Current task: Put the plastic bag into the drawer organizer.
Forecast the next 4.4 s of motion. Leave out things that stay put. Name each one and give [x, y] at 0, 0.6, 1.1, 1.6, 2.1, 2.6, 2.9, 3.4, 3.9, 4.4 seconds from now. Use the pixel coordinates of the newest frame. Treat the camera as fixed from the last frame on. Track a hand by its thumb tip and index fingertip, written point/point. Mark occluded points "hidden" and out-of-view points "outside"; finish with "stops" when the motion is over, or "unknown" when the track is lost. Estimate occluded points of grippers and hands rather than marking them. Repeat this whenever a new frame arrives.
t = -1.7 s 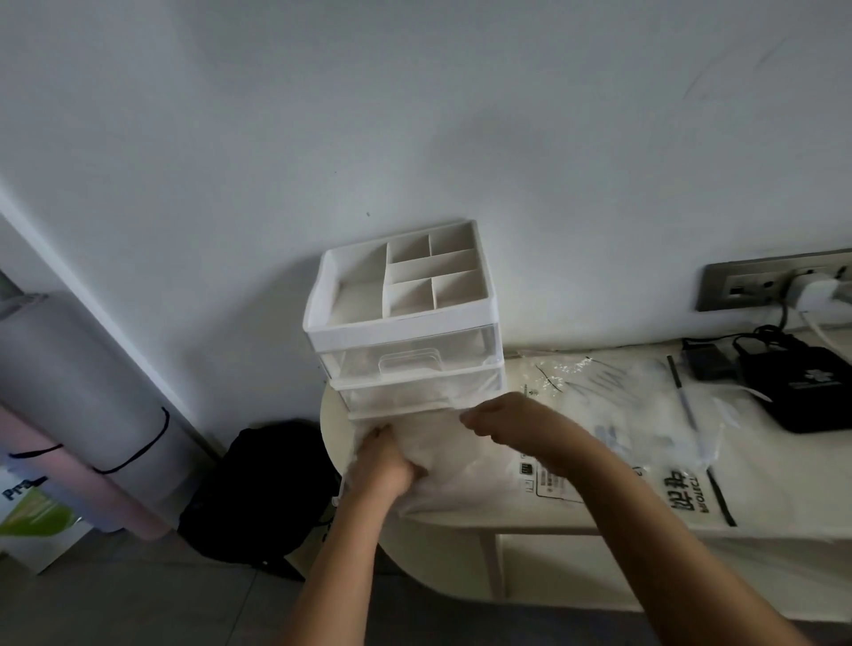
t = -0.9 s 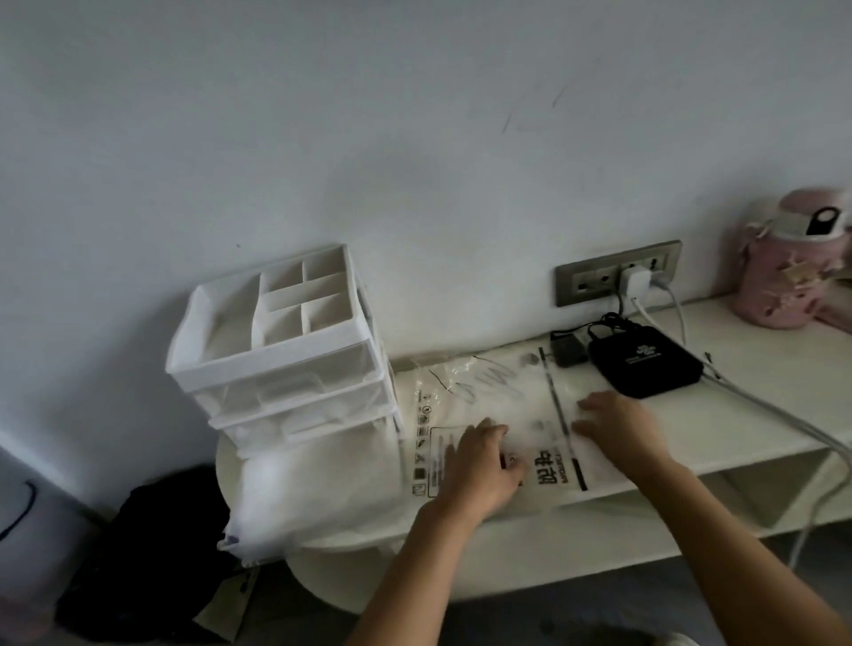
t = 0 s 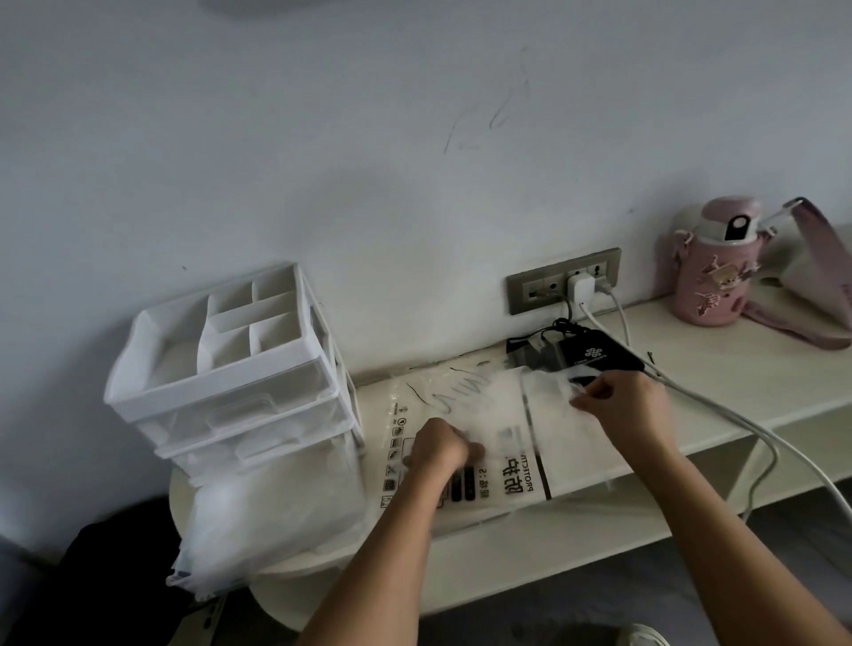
thin translucent plastic glove: [539, 416] [545, 383] [523, 399] [460, 404] [311, 466] [278, 484] [296, 477] [288, 499] [318, 496] hidden
left hand: [478, 451]/[462, 450] [437, 374]/[487, 419] [494, 409]/[505, 439] [438, 408]/[445, 419] [283, 440]/[283, 454] [227, 479]/[227, 480] [252, 461]/[252, 467] [304, 525]/[256, 465] [298, 530]/[273, 473] [393, 408]/[377, 453]
right hand: [574, 395]/[584, 401] [554, 386]/[564, 388] [545, 391]/[554, 386] [510, 395]/[483, 387] [416, 409]/[415, 390] [288, 486]/[279, 475] [291, 510]/[277, 479] [299, 481]/[323, 434] [309, 452]/[303, 451] [522, 409]/[565, 388]

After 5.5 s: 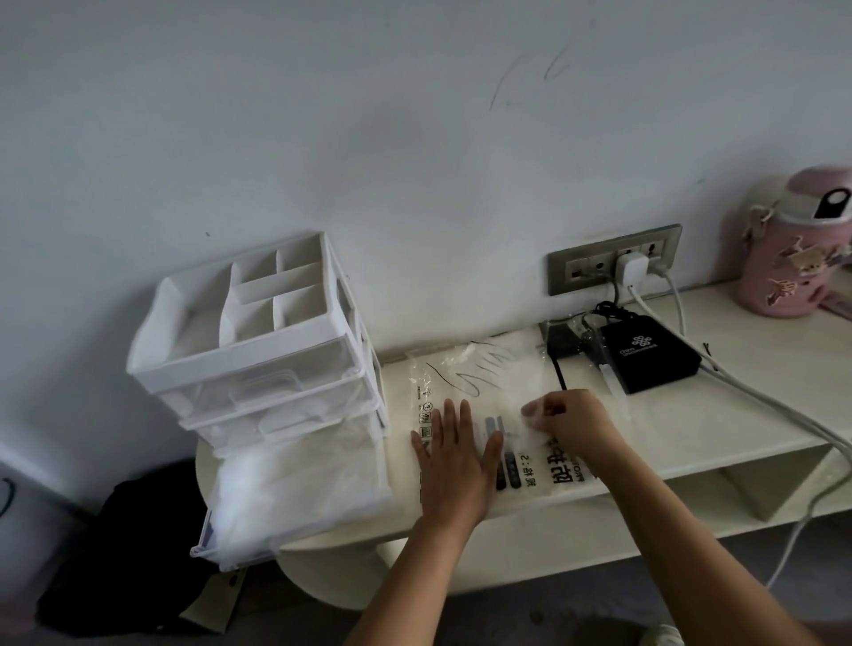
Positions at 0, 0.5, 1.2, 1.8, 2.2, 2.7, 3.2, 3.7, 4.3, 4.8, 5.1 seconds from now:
thin translucent plastic glove: [532, 400] [594, 329] [572, 407] [502, 427] [497, 430] [500, 420] [486, 399] [335, 444] [270, 482] [310, 456] [306, 474]
left hand: [498, 435]/[459, 396] [502, 423]/[454, 402] [512, 414]/[521, 406] [479, 395]/[455, 428] [480, 424]/[474, 436] [480, 389]/[478, 432] [449, 373]/[459, 394] [291, 407]/[311, 405] [232, 448]/[237, 446] [288, 460]/[289, 459] [303, 505]/[276, 448]
right hand: [534, 417]/[523, 410] [601, 339]/[578, 314] [564, 357]/[532, 351] [485, 403]/[461, 397] [483, 456]/[479, 400] [518, 404]/[507, 388] [526, 407]/[515, 387] [474, 391]/[464, 376] [286, 464]/[292, 451] [284, 507]/[291, 448] [275, 520]/[312, 427]

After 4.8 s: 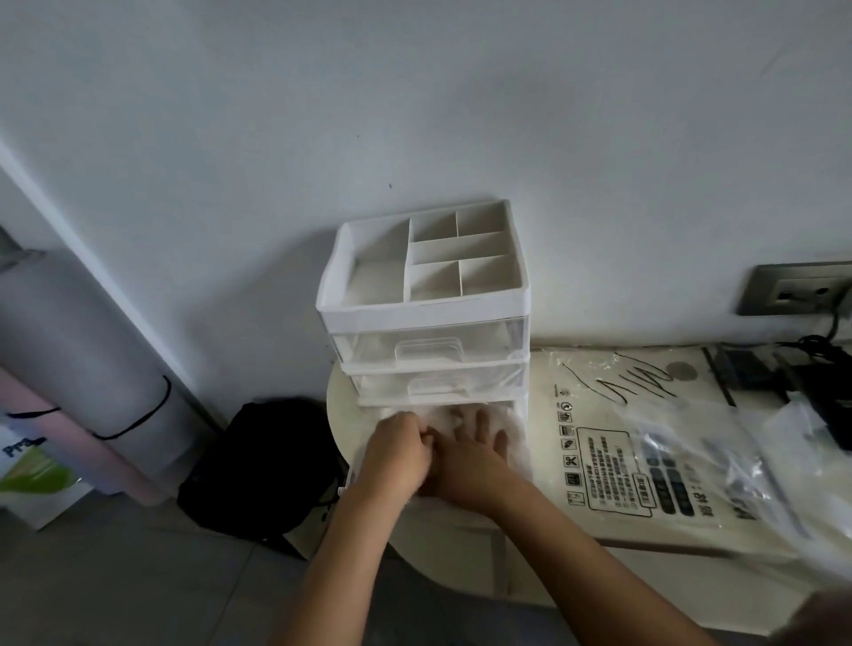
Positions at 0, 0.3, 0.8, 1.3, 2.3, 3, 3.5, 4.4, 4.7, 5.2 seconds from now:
thin translucent plastic glove: [446, 429] [435, 445] [459, 454] hidden hidden hidden hidden hidden hidden hidden
thin translucent plastic glove: [739, 473] [739, 473] [739, 473] [721, 468] [669, 471] [451, 409] [434, 447] [451, 447] [460, 447] hidden
left hand: [427, 427]/[424, 426] [428, 474]/[403, 410] [450, 476]/[417, 409] [618, 408]/[600, 429] [641, 417]/[651, 423] [414, 380]/[427, 409] [385, 410]/[379, 417] [459, 470]/[402, 407] [465, 478]/[400, 422] [558, 452]/[543, 463]
right hand: [418, 472]/[425, 416] [414, 483]/[447, 399] [504, 438]/[503, 401] [691, 456]/[693, 456] [666, 455]/[661, 452] [485, 417]/[460, 402] [440, 460]/[437, 423] [477, 409]/[474, 389] [483, 405]/[471, 407] [693, 467]/[738, 422]

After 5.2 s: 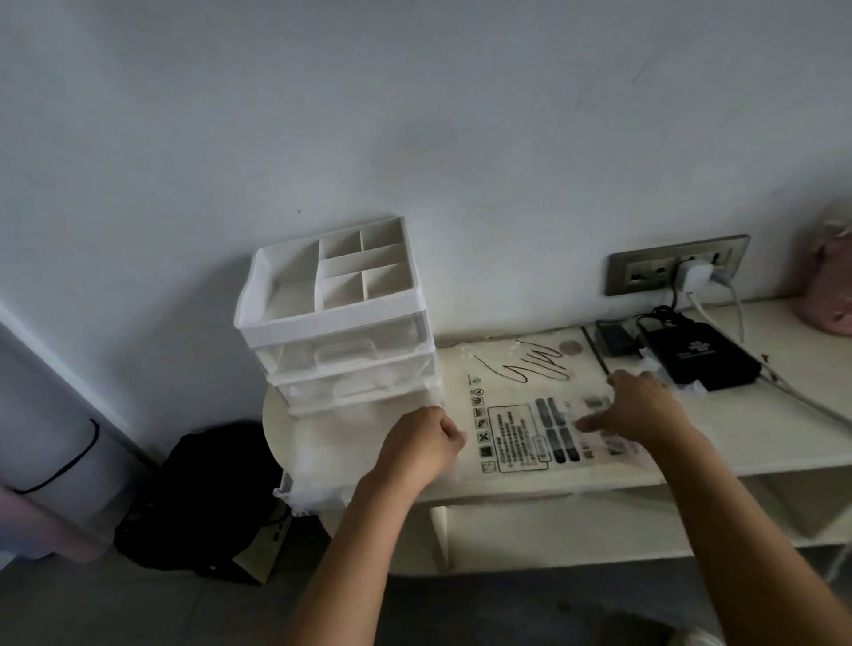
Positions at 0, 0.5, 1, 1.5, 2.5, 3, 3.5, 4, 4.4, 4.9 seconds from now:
thin translucent plastic glove: [636, 420] [622, 409] [576, 396] [509, 386] [383, 423] [379, 442] [370, 437] hidden hidden hidden
clear plastic organizer drawer: [357, 453] [357, 453] [357, 453] [357, 453] [357, 453] [357, 453] [357, 453] [361, 450] [359, 442] [356, 428]
left hand: [464, 424]/[454, 437] [461, 406]/[440, 432] [535, 372]/[531, 431] [460, 360]/[460, 370] [367, 449]/[369, 423] [368, 473]/[355, 422] [387, 488]/[390, 453] [394, 479]/[391, 464] [357, 460]/[354, 461] [346, 444]/[305, 410]
right hand: [577, 422]/[610, 382] [619, 409]/[624, 410] [580, 385]/[581, 384] [523, 382]/[514, 366] [372, 449]/[374, 442] [420, 426]/[407, 420] [434, 486]/[425, 453] [410, 466]/[419, 451] [398, 447]/[416, 446] [409, 436]/[422, 409]

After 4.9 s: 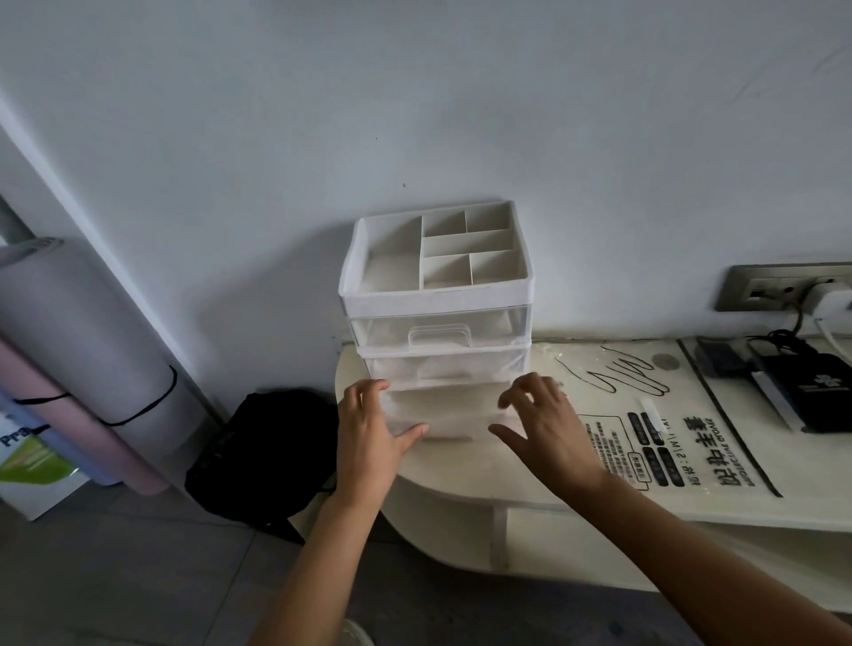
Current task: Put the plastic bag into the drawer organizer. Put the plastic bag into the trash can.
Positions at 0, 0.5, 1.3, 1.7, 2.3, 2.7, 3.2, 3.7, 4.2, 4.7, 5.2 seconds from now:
clear plastic organizer drawer: [449, 416] [449, 415] [447, 408] [449, 400] [438, 399] stops
printed clear plastic packaging bag: [646, 421] [646, 421] [646, 421] [646, 421] [646, 421] [622, 421] [615, 388] [484, 455] [434, 440] [348, 439] [254, 425]
left hand: [426, 429]/[387, 388] [439, 434]/[408, 400] [403, 407]/[363, 374] [401, 390]/[377, 382] [485, 433]/[477, 438] [569, 431]/[566, 455] [618, 380]/[607, 386] [499, 385]/[522, 397] [410, 435]/[395, 392] [302, 455]/[334, 441] [233, 445]/[231, 453]
right hand: [493, 431]/[508, 405] [494, 435]/[515, 407] [505, 411]/[523, 387] [502, 388]/[522, 374] [551, 481]/[609, 412] [607, 446]/[613, 456] [684, 451]/[660, 435] [476, 503]/[484, 334] [437, 428]/[432, 432] [372, 406]/[335, 426] [336, 445]/[329, 406]

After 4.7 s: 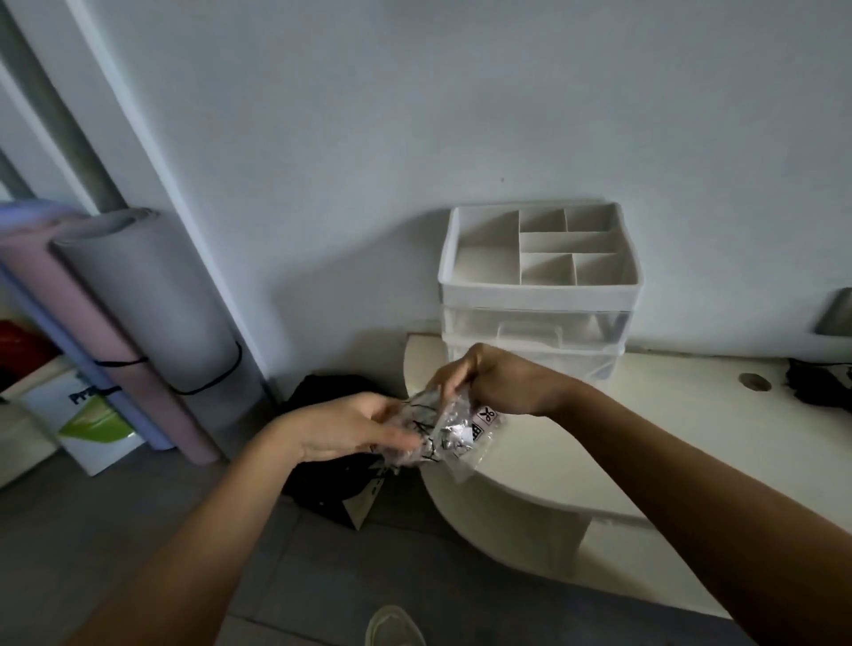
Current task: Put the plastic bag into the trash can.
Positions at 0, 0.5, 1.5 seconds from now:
printed clear plastic packaging bag: [446, 430] [320, 406] hidden
left hand: [421, 442]/[431, 431] [300, 424]/[297, 431] [347, 432]/[346, 445]
right hand: [473, 399]/[437, 416] [409, 434]/[401, 395] [422, 427]/[401, 405]

